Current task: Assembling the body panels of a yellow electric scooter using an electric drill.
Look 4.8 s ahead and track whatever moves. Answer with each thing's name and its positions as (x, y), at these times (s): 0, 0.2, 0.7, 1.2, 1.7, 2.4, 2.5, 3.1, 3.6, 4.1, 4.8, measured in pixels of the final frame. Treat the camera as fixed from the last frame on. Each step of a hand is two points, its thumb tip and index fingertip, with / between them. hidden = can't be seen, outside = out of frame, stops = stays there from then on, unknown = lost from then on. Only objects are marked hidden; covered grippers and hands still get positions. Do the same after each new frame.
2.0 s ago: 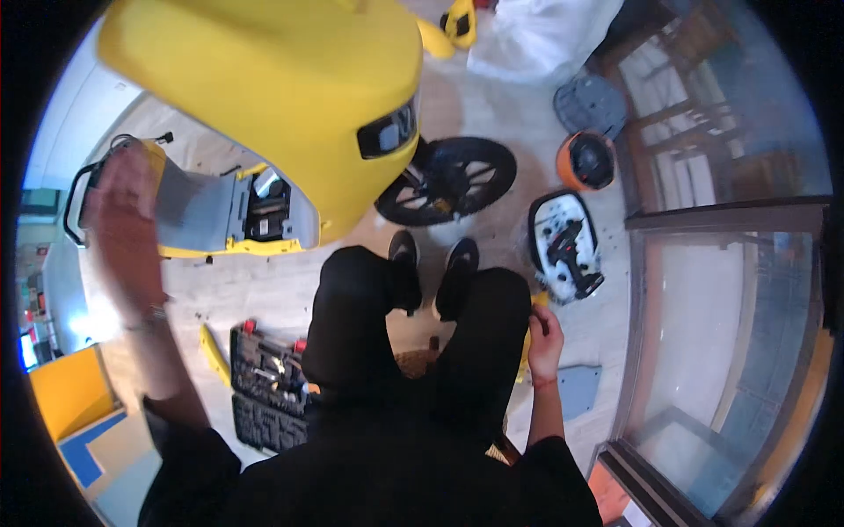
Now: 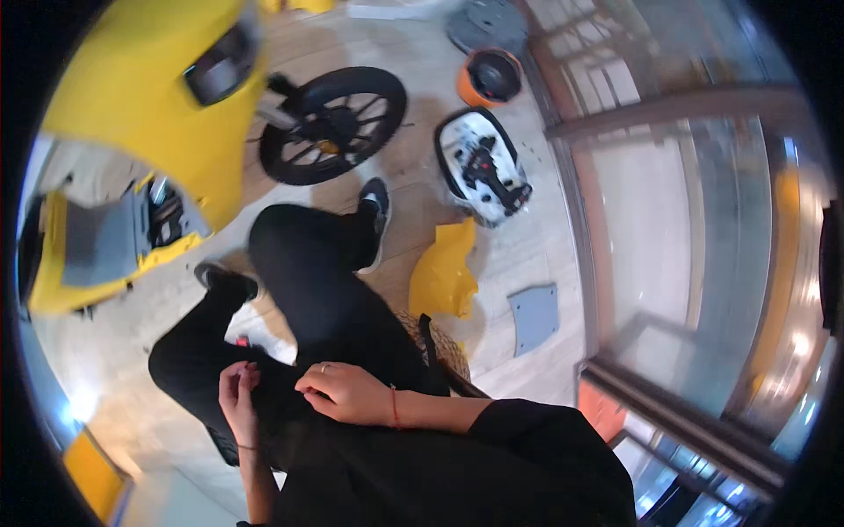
black cordless drill: (485, 173) (485, 173) (485, 173) (485, 173) (485, 173) (485, 173) (485, 173) (485, 173) (486, 179) (527, 209) (493, 178)
black plastic cover piece: hidden hidden hidden hidden (466, 216) (309, 365) (292, 378) (283, 306) hidden hidden hidden
left hand: (242, 371)/(245, 364) (229, 342)/(232, 338) (227, 366)/(228, 362) (250, 384)/(248, 377) (251, 368)/(251, 361) (294, 382)/(296, 326) (276, 387)/(288, 335) (281, 302)/(285, 285) (253, 328)/(248, 315) (251, 315)/(242, 296) (240, 330)/(231, 317)
right hand: (315, 394)/(310, 387) (381, 310)/(378, 301) (463, 213)/(467, 211) (466, 202)/(472, 207) (460, 223)/(459, 228) (338, 370)/(329, 357) (330, 390)/(317, 380) (478, 237)/(485, 225) (492, 208)/(498, 202) (508, 232)/(522, 237) (464, 204)/(477, 210)

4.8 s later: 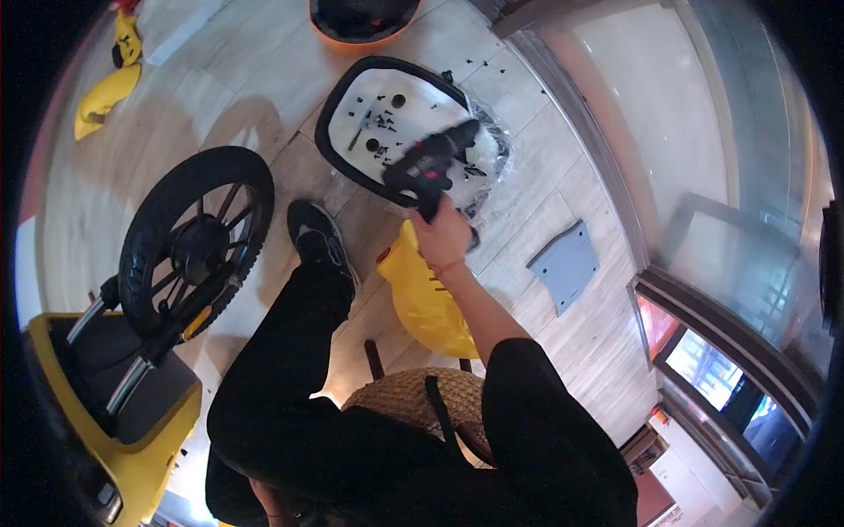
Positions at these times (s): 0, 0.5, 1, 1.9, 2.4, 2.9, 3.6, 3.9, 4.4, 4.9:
black cordless drill: (427, 174) (373, 121) stops
black plastic cover piece: hidden hidden hidden hidden (276, 477) (274, 472) (256, 485) (247, 491) outside outside
black plastic cover piece: (451, 151) (451, 151) (433, 147) (440, 224) (415, 354) (454, 162) (485, 151) (498, 289) outside outside
left hand: (272, 464)/(261, 453) (271, 469)/(257, 455) (269, 464)/(273, 453) (283, 471)/(274, 457) (272, 479)/(266, 464) (283, 475)/(277, 464) (284, 477)/(273, 464) (244, 492)/(235, 475) outside outside
right hand: (412, 211)/(436, 203) (348, 145)/(375, 149) (446, 157)/(450, 148) (460, 226)/(436, 202) (412, 343)/(400, 331) (444, 164)/(452, 159) (467, 151)/(466, 156) (485, 269)/(484, 265) outside outside

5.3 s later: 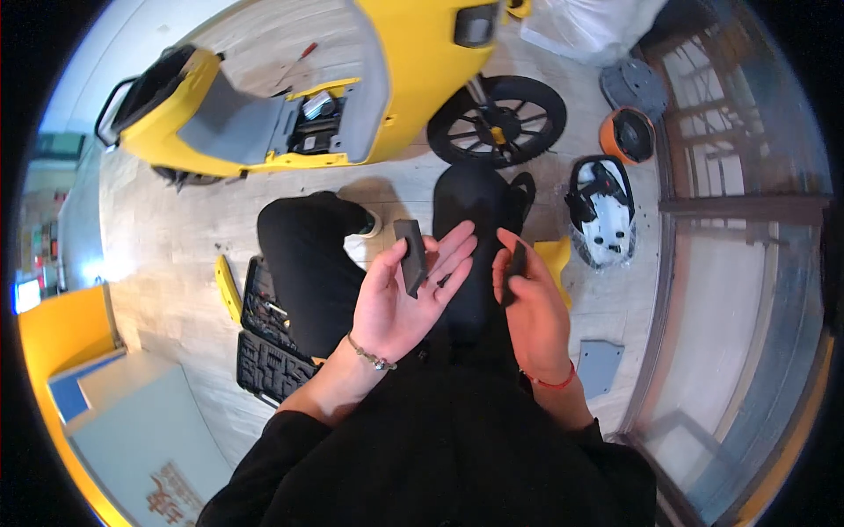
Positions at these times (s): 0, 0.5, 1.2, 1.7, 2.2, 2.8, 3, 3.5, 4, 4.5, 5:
black plastic cover piece: (411, 256) (477, 231) (452, 169) (466, 184) (452, 197) (350, 246) (342, 253) (348, 250) (362, 238) (365, 258) (368, 259)
black plastic cover piece: (513, 273) (508, 243) (463, 189) (479, 201) (495, 192) (425, 213) (419, 217) (426, 213) (416, 200) (388, 217) (404, 225)
small black screw: (443, 281) hidden hidden hidden (487, 232) (415, 272) (407, 274) (409, 266) (400, 253) hidden hidden
small black screw: hidden hidden hidden hidden (578, 218) (446, 275) (426, 276) (418, 274) (462, 257) hidden hidden
left hand: (403, 247)/(436, 250) (473, 222)/(487, 226) (439, 148)/(460, 158) (450, 169)/(475, 180) (432, 187)/(478, 178) (331, 233)/(392, 193) (318, 241)/(389, 195) (323, 238)/(396, 196) (342, 223)/(389, 194) (343, 251)/(380, 227) (354, 253)/(384, 243)
right hand: (515, 272)/(499, 231) (521, 252)/(527, 213) (589, 235)/(591, 231) (598, 210)/(600, 212) (581, 227)/(579, 204) (441, 294)/(458, 272) (420, 294)/(438, 275) (414, 289)/(430, 272) (459, 273)/(463, 249) (408, 249)/(407, 231) (414, 251)/(416, 238)

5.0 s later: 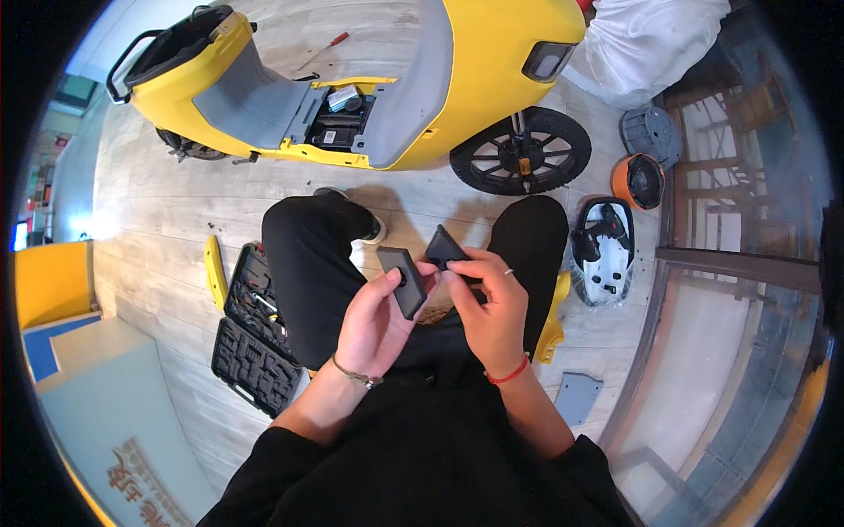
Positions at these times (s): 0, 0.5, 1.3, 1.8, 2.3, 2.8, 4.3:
black plastic cover piece: (404, 279) (406, 271) (408, 247) (391, 202) (382, 177) (354, 157) (394, 160)
black plastic cover piece: (447, 250) (439, 278) (444, 240) (420, 194) (430, 170) (438, 148) (437, 148)
left hand: (389, 271)/(422, 265) (400, 256)/(419, 271) (423, 256)/(434, 243) (402, 207)/(410, 204) (395, 172)/(398, 174) (369, 153)/(375, 156) (405, 156)/(414, 159)
right hand: (451, 278)/(456, 266) (453, 296)/(457, 284) (449, 262)/(455, 247) (425, 206)/(425, 192) (428, 177)/(435, 165) (438, 154)/(447, 143) (439, 154)/(453, 146)

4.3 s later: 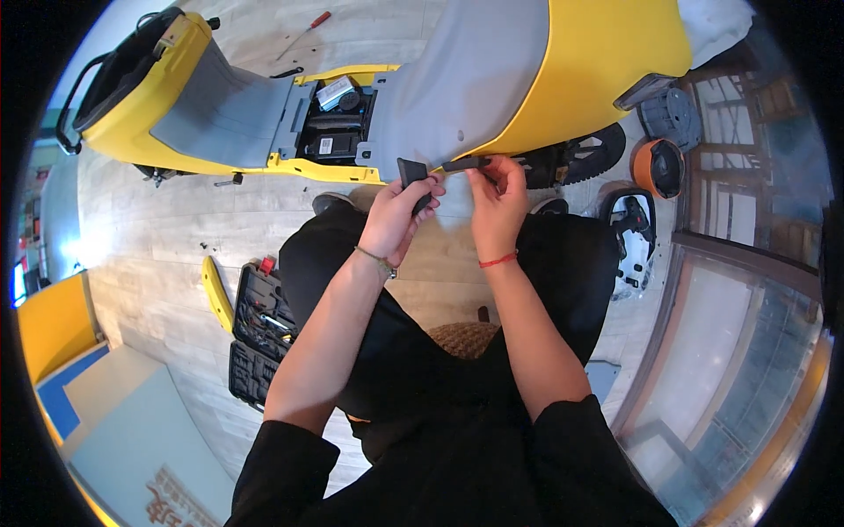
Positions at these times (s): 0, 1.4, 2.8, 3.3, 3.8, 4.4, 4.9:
black plastic cover piece: (414, 182) (429, 177) stops
left hand: (428, 178)/(438, 178) (450, 168)/(459, 170) (443, 166)/(461, 173) (441, 166)/(450, 178) (443, 168)/(453, 177) stops
right hand: (469, 171)/(486, 161) (467, 174)/(474, 173) (466, 175)/(470, 171) (463, 174)/(457, 173) (467, 173)/(461, 172) stops

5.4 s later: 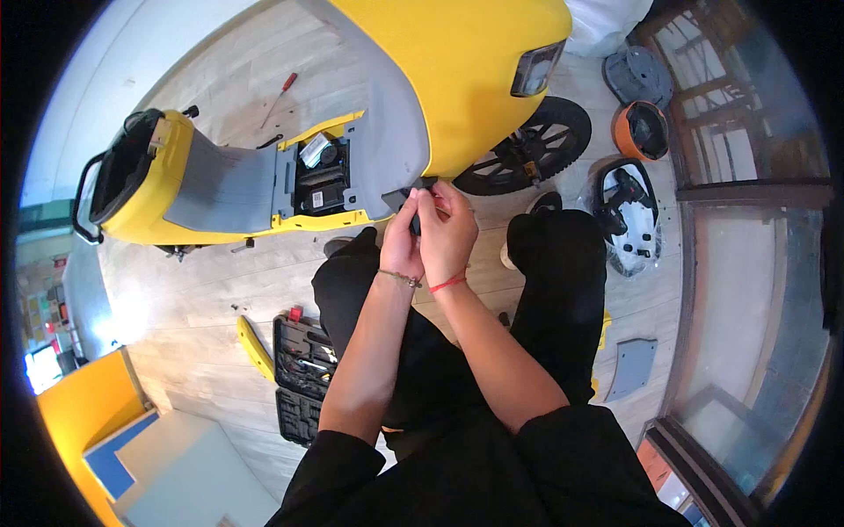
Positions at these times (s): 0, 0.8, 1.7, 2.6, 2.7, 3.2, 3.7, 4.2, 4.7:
black plastic cover piece: (400, 204) (392, 205) (416, 203) (402, 200) (377, 208) (376, 207) (400, 198) (484, 220) (417, 216)
black plastic cover piece: (427, 182) (426, 182) (421, 185) (423, 184) (408, 185) (416, 181) stops
left hand: (412, 193)/(425, 195) (403, 198)/(425, 190) (426, 191)/(437, 193) (412, 197)/(429, 191) (407, 206)/(416, 193) (402, 203)/(423, 189) (389, 203)/(417, 193) (365, 193)/(426, 188) (349, 190)/(418, 188)
right hand: (422, 192)/(434, 187) (412, 186)/(437, 193) (434, 177)/(460, 183) (395, 212)/(401, 191) (383, 240)/(388, 199) (384, 217)/(391, 200) (394, 214)/(415, 190) (502, 189)/(487, 189) (410, 221)/(416, 206)

